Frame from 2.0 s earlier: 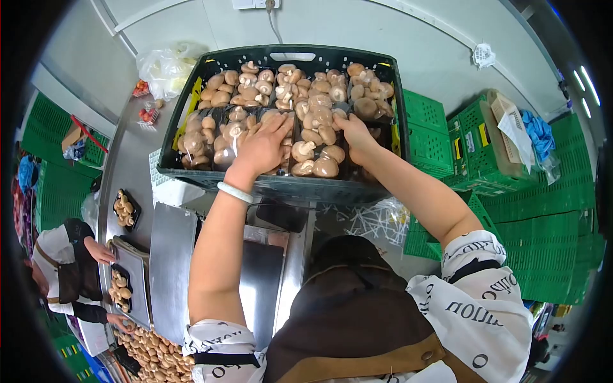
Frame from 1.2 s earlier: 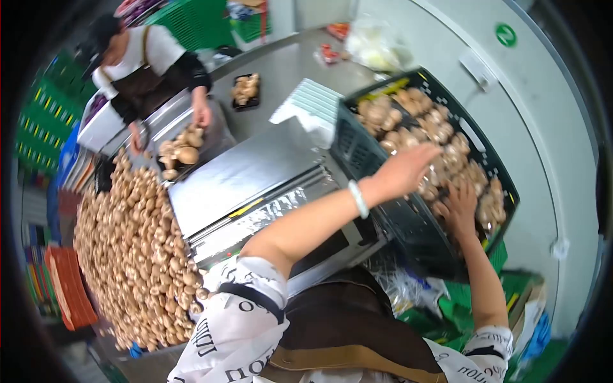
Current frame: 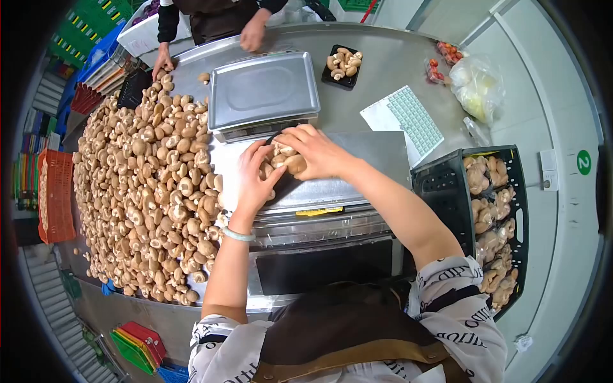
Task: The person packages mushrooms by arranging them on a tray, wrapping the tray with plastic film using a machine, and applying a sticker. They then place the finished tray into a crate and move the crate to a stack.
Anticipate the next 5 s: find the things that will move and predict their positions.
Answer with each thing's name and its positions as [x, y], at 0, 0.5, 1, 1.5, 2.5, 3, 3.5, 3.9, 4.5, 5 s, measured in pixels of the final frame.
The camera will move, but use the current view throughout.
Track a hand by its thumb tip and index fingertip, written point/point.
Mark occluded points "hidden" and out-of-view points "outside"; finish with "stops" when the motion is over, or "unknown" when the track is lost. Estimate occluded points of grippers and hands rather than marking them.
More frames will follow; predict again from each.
black tray of mushrooms: [283, 165] [308, 178] [306, 180] [314, 183] [318, 185] [315, 182] [315, 182] [316, 191] [334, 246] [331, 271]
clear plastic film: [316, 228] [316, 228] [316, 228] [315, 229] [326, 238] [320, 235] [338, 218] [315, 185] [342, 255] [336, 278]
left hand: [283, 168]/[273, 148] [285, 159]/[289, 146] [295, 167]/[292, 153] [234, 200]/[230, 193] [314, 205]/[313, 163] [267, 229]/[258, 234] [204, 169]/[219, 173] [281, 165]/[282, 165] [273, 234]/[275, 238] [298, 260]/[290, 263]
right hand: [298, 175]/[281, 141] [318, 183]/[325, 146] [321, 147]/[321, 148] [383, 209]/[389, 194] [367, 196]/[367, 184] [367, 219]/[376, 220] [415, 172]/[406, 172] [333, 158]/[337, 155] [370, 222]/[366, 222] [359, 253]/[362, 254]

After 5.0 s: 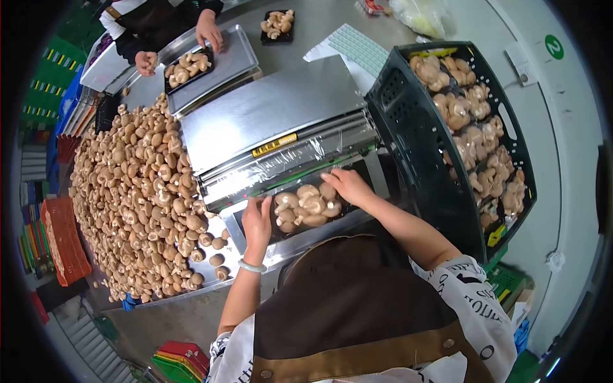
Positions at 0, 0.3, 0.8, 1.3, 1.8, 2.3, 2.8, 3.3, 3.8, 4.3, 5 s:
black tray of mushrooms: [306, 206] [306, 208] [342, 213] [371, 289] [474, 236] [492, 217] [487, 220] stops
sheet of green stickers: [350, 53] [350, 53] [350, 53] [350, 53] [350, 53] [350, 53] [350, 53] [350, 53] [354, 53] outside [405, 153]
clear plastic film: [306, 206] [307, 208] [346, 213] [399, 297] [498, 246] [503, 222] hidden hidden hidden hidden hidden
left hand: [266, 199]/[261, 205] [256, 213]/[251, 215] [307, 191]/[316, 176] [390, 275]/[400, 257] [465, 224]/[474, 221] [480, 204]/[499, 193] [480, 204]/[500, 195] [410, 36]/[409, 33] [321, 56]/[311, 45] outside/[303, 3] [357, 167]/[327, 103]
right hand: [325, 176]/[333, 180] [345, 183]/[350, 180] [376, 208]/[379, 206] [375, 279]/[368, 282] [499, 252]/[514, 230] [517, 217]/[525, 222] [513, 217]/[536, 205] [477, 222]/[498, 205] [466, 218]/[482, 205] [462, 199]/[471, 188] [447, 165]/[437, 155]

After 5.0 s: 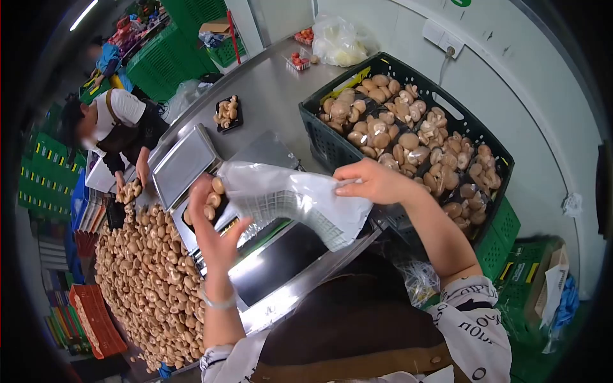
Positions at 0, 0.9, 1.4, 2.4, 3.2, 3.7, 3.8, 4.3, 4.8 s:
sheet of green stickers: [295, 201] [330, 222] [330, 235] [355, 268] [368, 244] [364, 238] [358, 235] [347, 205] [341, 182]
small green stickers: hidden hidden hidden [393, 242] [470, 202] [459, 172] [451, 163] [409, 123] hidden
left hand: [256, 226]/[221, 192] [269, 222]/[267, 203] [265, 235]/[262, 226] [306, 223]/[299, 223] [320, 205]/[312, 206] [312, 201]/[303, 204] [304, 199]/[295, 202] [287, 177]/[279, 179] [288, 146]/[280, 147]
right hand: [339, 194]/[334, 188] [392, 220]/[390, 197] [389, 229]/[391, 221] [412, 254]/[418, 247] [465, 196]/[461, 193] [459, 160]/[457, 152] [455, 154]/[454, 145] [405, 123]/[406, 113] [334, 150]/[334, 137]

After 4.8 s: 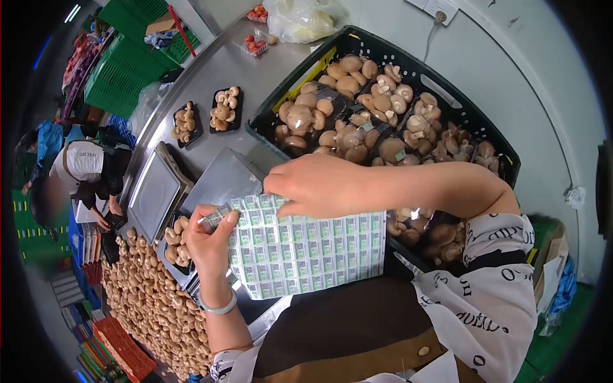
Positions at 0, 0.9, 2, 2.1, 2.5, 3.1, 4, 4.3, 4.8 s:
sheet of green stickers: [302, 245] [293, 244] [302, 229] [304, 229] [299, 234] [349, 242] [261, 167] [204, 112] [221, 102]
small green stickers: [263, 202] [248, 203] [376, 64] [376, 68] [414, 93] [436, 108] [474, 139] hidden hidden
left hand: [231, 213]/[222, 216] [228, 216]/[221, 219] [229, 206]/[221, 206] [230, 205]/[221, 203] [231, 210]/[224, 210] [272, 207]/[265, 208] [204, 191]/[210, 187] [178, 164]/[187, 164] [193, 133]/[194, 130]
right hand: [285, 216]/[283, 193] [263, 209]/[262, 190] [368, 58]/[362, 52] [373, 55]/[366, 51] [409, 85]/[405, 78] [418, 105]/[420, 96] [476, 133]/[475, 131] [483, 133]/[481, 129] [491, 173]/[499, 155]

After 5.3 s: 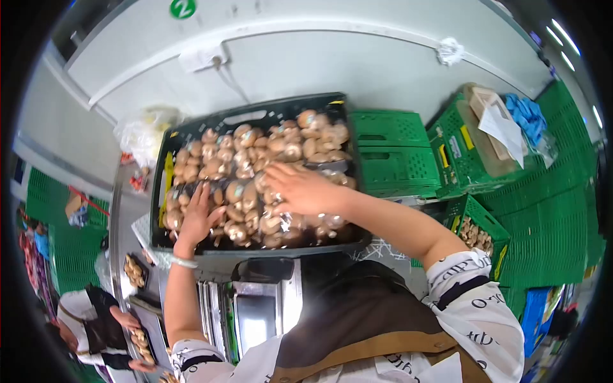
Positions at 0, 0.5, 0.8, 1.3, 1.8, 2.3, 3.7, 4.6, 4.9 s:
dark green crate of mushroom packs: [257, 180] [274, 178] [288, 171] [347, 184] [455, 312] outside outside [505, 361] [510, 343]
left hand: [217, 209]/[205, 186] [248, 163]/[245, 154] [348, 167]/[345, 162] [391, 174]/[385, 174] [491, 274]/[482, 276] [507, 368]/[507, 367] [512, 375]/[511, 372] [532, 341]/[531, 340] [535, 336]/[534, 334]
right hand: [281, 211]/[269, 176] [352, 152]/[362, 147] [348, 155]/[353, 159] [449, 212]/[438, 215] outside/[476, 379] outside outside outside [502, 361]/[502, 359]

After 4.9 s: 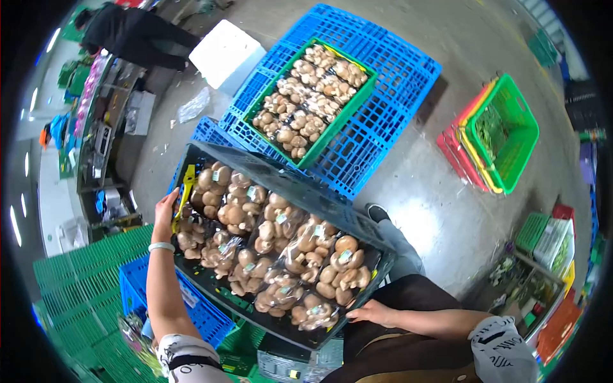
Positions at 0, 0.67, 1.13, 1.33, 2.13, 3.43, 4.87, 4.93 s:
dark green crate of mushroom packs: [278, 247] [262, 237] [257, 234] [255, 238] [234, 270] outside hidden hidden
empty dark green crate: [292, 364] [292, 364] [292, 364] [292, 364] [292, 364] [377, 382] outside outside
left hand: [176, 190]/[181, 197] [180, 178]/[184, 188] [178, 186]/[180, 196] [175, 195]/[173, 188] [278, 316]/[277, 314] [477, 329]/[478, 325] outside outside
right hand: [348, 314]/[344, 312] [316, 292]/[315, 297] [314, 288]/[313, 292] [311, 290]/[310, 292] [321, 224]/[323, 211] [377, 372]/[376, 371] outside outside

